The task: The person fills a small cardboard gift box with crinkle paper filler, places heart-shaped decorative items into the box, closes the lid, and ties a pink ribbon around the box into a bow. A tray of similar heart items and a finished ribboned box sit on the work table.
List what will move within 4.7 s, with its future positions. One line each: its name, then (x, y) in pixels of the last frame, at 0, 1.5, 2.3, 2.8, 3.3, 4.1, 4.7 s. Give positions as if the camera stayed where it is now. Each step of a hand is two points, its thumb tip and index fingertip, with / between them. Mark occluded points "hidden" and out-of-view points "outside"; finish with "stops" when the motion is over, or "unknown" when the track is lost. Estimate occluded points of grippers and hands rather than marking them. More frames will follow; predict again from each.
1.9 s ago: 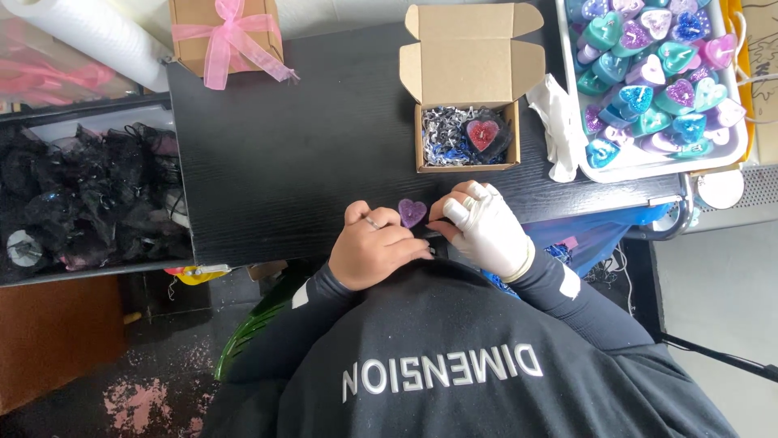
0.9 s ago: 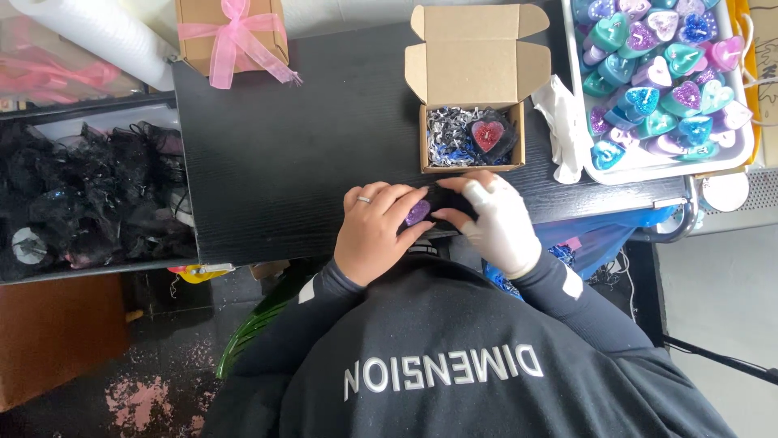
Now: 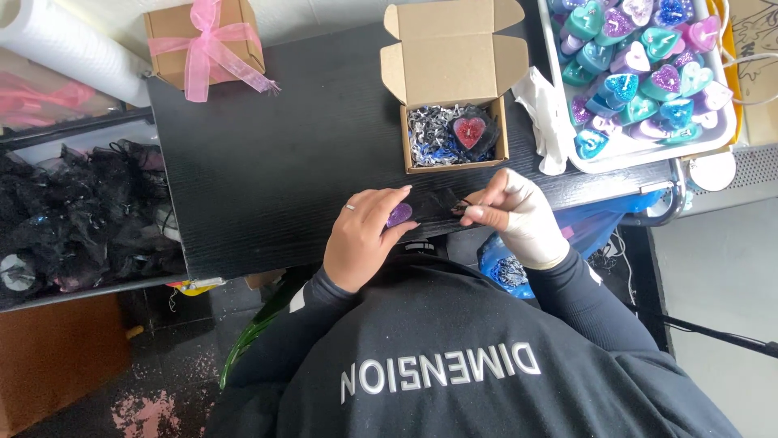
small cardboard gift box: (453, 118) (453, 118) (453, 118) (439, 143) (437, 139) (446, 144) (438, 136)
purple heart candle in black mesh bag: (400, 215) (407, 219) (462, 172) (430, 168) (422, 170) (429, 161) (428, 160)
red heart candle in black mesh bag: (469, 131) (469, 131) (469, 131) hidden hidden (465, 156) (465, 162)
left hand: (414, 226)/(405, 187) (413, 229)/(410, 186) (448, 212)/(420, 149) (417, 207)/(413, 189) (427, 193)/(415, 145) (432, 182)/(418, 152) (431, 182)/(419, 147)
right hand: (474, 212)/(485, 204) (465, 215)/(464, 200) (467, 170)/(470, 120) (438, 159)/(436, 117) (422, 163)/(423, 129) (445, 202)/(450, 120) (436, 214)/(430, 125)

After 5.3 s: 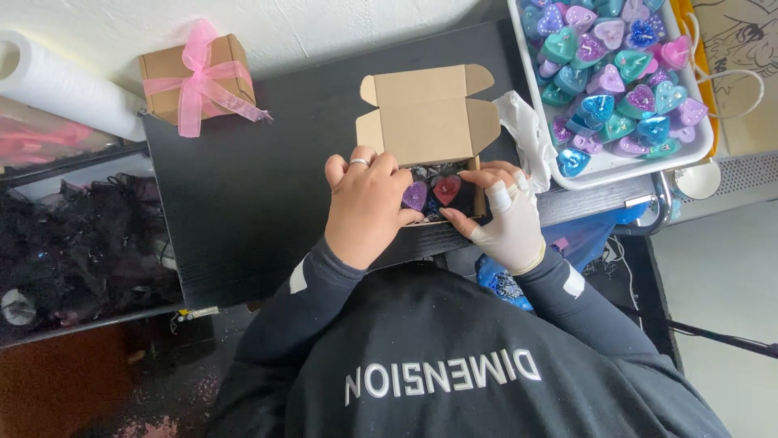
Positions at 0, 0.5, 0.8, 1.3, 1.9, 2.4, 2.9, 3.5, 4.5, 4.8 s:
small cardboard gift box: (430, 173) (427, 176) (429, 176) (431, 189) (435, 207) (429, 202) (427, 214) (425, 215) (435, 216) (435, 211)
left hand: (419, 217)/(404, 186) (403, 219)/(333, 145) (420, 230)/(341, 142) (413, 229)/(375, 155) (414, 249)/(400, 186) (413, 233)/(361, 159) (405, 236)/(379, 171) (403, 234)/(380, 173) (420, 253)/(408, 235) (425, 252)/(394, 166)
right hand: (444, 212)/(466, 173) (479, 187)/(517, 116) (457, 207)/(480, 111) (450, 238)/(474, 153) (451, 240)/(466, 189) (448, 224)/(507, 140) (453, 243)/(486, 165) (450, 242)/(484, 163) (483, 238)/(470, 161) (461, 253)/(472, 193)

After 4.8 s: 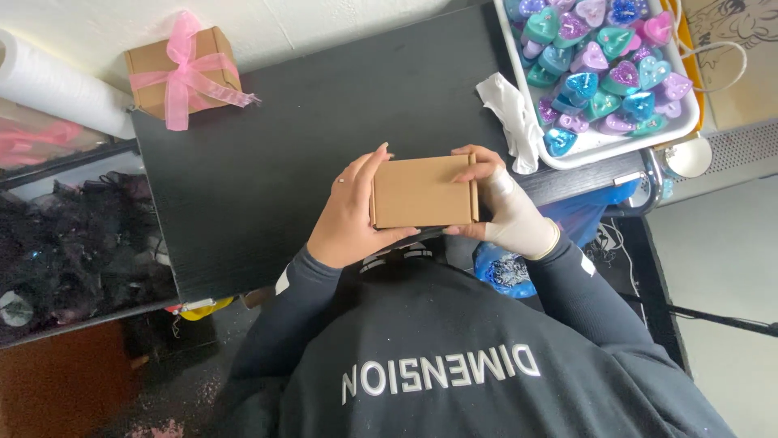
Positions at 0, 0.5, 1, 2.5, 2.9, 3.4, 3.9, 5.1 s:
small cardboard gift box: (424, 192) (430, 174) (438, 181) stops
pink sheer ribbon: hidden hidden hidden (580, 221) (570, 230) (496, 246) (503, 230) (409, 245)
left hand: (417, 234)/(381, 147) (422, 214)/(390, 147) (424, 220)/(397, 149) (425, 234)/(372, 137) (412, 213)/(374, 144) (481, 246)/(486, 228) (463, 230)/(465, 223) (167, 274)/(214, 234)
right hand: (452, 234)/(460, 172) (562, 220)/(558, 222) (550, 218)/(562, 206) (593, 226)/(595, 209) (573, 234)/(566, 220) (505, 235)/(496, 229) (559, 228)/(535, 200) (662, 232)/(644, 222)

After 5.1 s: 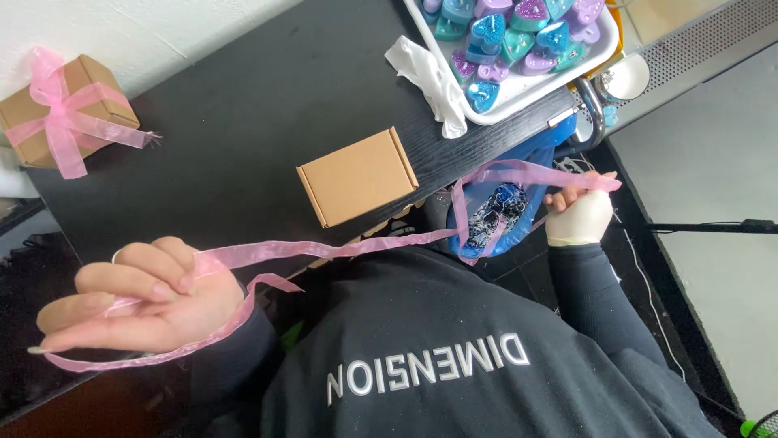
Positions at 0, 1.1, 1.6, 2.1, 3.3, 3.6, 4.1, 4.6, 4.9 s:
pink sheer ribbon: (346, 248) (340, 257) (328, 262) (323, 250) (353, 240) (353, 294) (396, 209) (358, 228) (323, 260)
pink sheer ribbon: (547, 176) (597, 147) (529, 179) (509, 189) hidden hidden hidden hidden hidden
left hand: (63, 347)/(111, 292) (114, 315)/(154, 272) (132, 299)/(184, 270) (322, 221)/(323, 190) (300, 259)/(298, 218) (338, 275)/(354, 215) (266, 248)/(265, 198) (202, 266)/(184, 226) (187, 286)/(170, 254)
right hand: (609, 174)/(590, 168) (587, 185)/(583, 190) (495, 195)/(495, 190) (512, 201)/(510, 175) (404, 222)/(407, 221) (371, 268)/(368, 263) (523, 169)/(524, 171) (514, 194)/(534, 187) (488, 190)/(498, 171)

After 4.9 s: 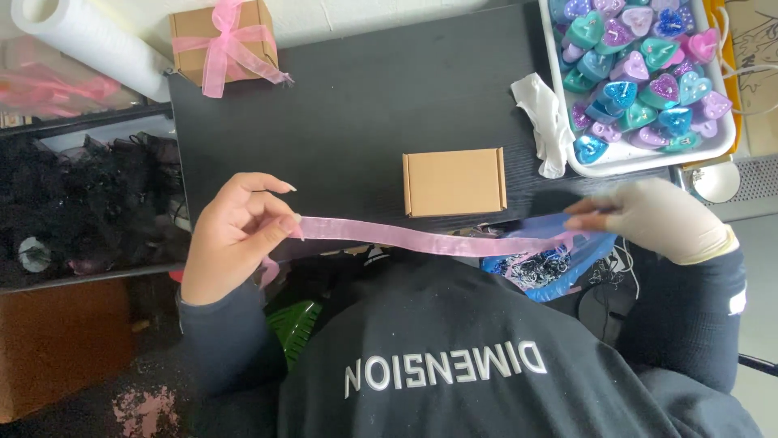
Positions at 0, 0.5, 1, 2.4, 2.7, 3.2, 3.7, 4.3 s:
small cardboard gift box: (453, 183) (442, 169) (406, 164) (420, 189) (424, 198) (426, 227) (429, 201) (407, 212)
pink sheer ribbon: (413, 240) (383, 231) hidden (460, 175) (376, 202) (435, 188) (490, 167) (481, 176)
left hand: (289, 218)/(285, 184) (372, 217)/(381, 211) (388, 192)/(406, 189) (396, 186)/(370, 175) (363, 192)/(354, 159) (459, 200)/(459, 144) (464, 257)/(453, 152) (425, 264)/(449, 183)
right hand: (572, 231)/(583, 217) (460, 214)/(466, 134) (407, 231)/(461, 151) (433, 201)/(437, 125) (437, 210)/(444, 120) (428, 203)/(431, 175) (539, 131)/(482, 149) (557, 136)/(525, 147)

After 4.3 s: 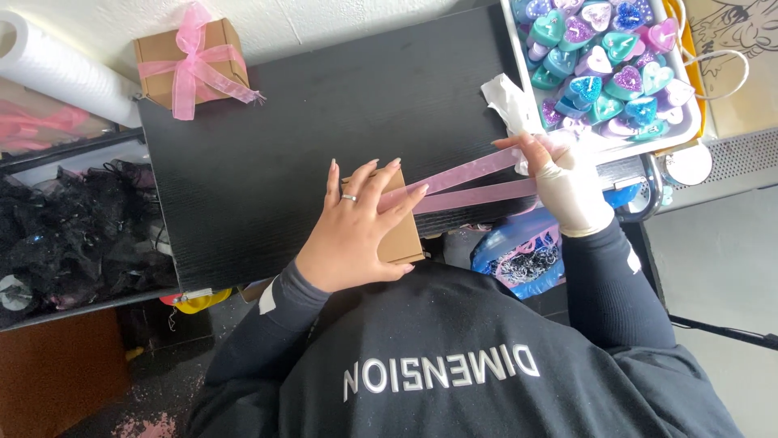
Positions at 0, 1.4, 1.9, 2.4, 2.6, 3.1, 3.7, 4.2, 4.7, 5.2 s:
small cardboard gift box: (387, 219) (397, 196) (404, 192) (417, 204) (423, 212) (438, 200) (447, 208) (469, 223) (512, 225) (475, 224)
pink sheer ribbon: (456, 178) (450, 172) (451, 170) (410, 229) (417, 198) (432, 203) (438, 213) (467, 231) (494, 235) (479, 229)
left hand: (408, 269)/(424, 187) (442, 233)/(434, 174) (427, 204)/(434, 171) (420, 202)/(410, 151) (408, 206)/(404, 158) (406, 210)/(410, 162) (413, 206)/(414, 176) (387, 233)/(397, 220) (357, 272)/(392, 267) (402, 231)/(420, 243)
right hand: (526, 133)/(497, 145) (440, 266)/(409, 226) (405, 277)/(386, 267) (427, 178)/(411, 142) (449, 163)/(426, 147) (458, 211)/(474, 212) (476, 225)/(483, 243) (518, 230)/(534, 245) (571, 216)/(598, 228) (535, 216)/(558, 232)

